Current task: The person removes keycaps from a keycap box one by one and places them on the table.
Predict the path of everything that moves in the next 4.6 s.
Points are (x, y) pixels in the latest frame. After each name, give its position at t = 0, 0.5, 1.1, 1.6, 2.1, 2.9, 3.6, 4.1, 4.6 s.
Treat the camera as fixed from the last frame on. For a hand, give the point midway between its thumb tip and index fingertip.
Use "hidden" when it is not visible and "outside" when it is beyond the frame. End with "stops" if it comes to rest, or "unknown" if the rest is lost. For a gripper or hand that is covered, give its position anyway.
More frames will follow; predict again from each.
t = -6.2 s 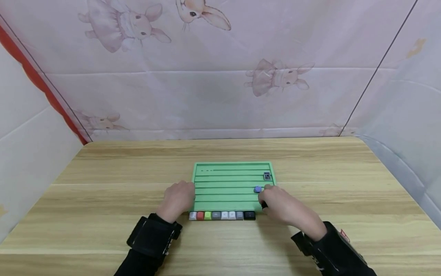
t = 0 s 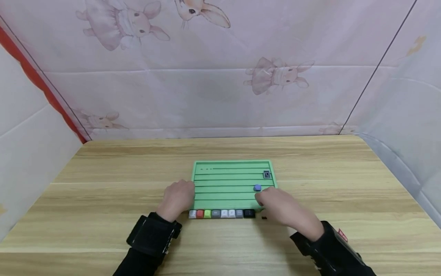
purple keycap: (257, 187) (257, 187) (257, 187) (257, 187) (257, 187) (256, 188) (268, 190) (272, 211) (272, 220)
right hand: (260, 211) (264, 211) (258, 208) (260, 203) (263, 188) (257, 188) (265, 191) (273, 211) (273, 217)

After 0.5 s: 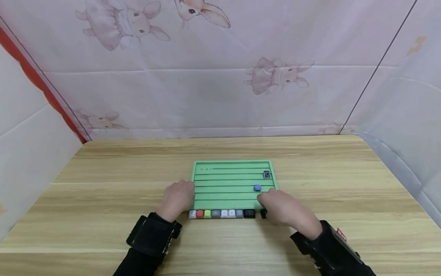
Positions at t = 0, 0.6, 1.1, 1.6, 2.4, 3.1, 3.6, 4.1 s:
purple keycap: (257, 187) (257, 187) (257, 187) (257, 187) (256, 188) (268, 190) (272, 211) (272, 221)
right hand: (264, 211) (258, 208) (260, 203) (263, 188) (257, 188) (265, 191) (273, 211) (273, 217)

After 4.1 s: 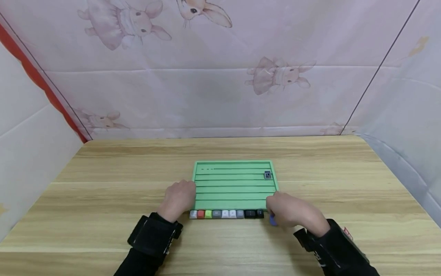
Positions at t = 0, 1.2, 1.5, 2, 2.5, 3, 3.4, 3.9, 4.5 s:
purple keycap: (273, 221) (272, 217) (270, 216) stops
right hand: (274, 217) (273, 217) (271, 215) (270, 213) (274, 209) (281, 201) (277, 182) (265, 173) (264, 175)

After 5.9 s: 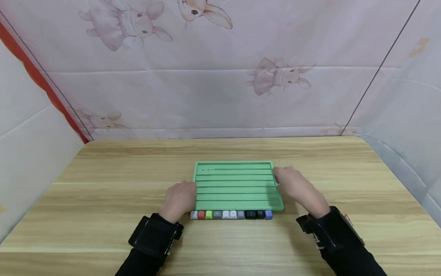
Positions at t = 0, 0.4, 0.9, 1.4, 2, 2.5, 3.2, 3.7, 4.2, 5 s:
right hand: (275, 184) (275, 189) (274, 195) (274, 201) (275, 205) (277, 210) (277, 214) stops

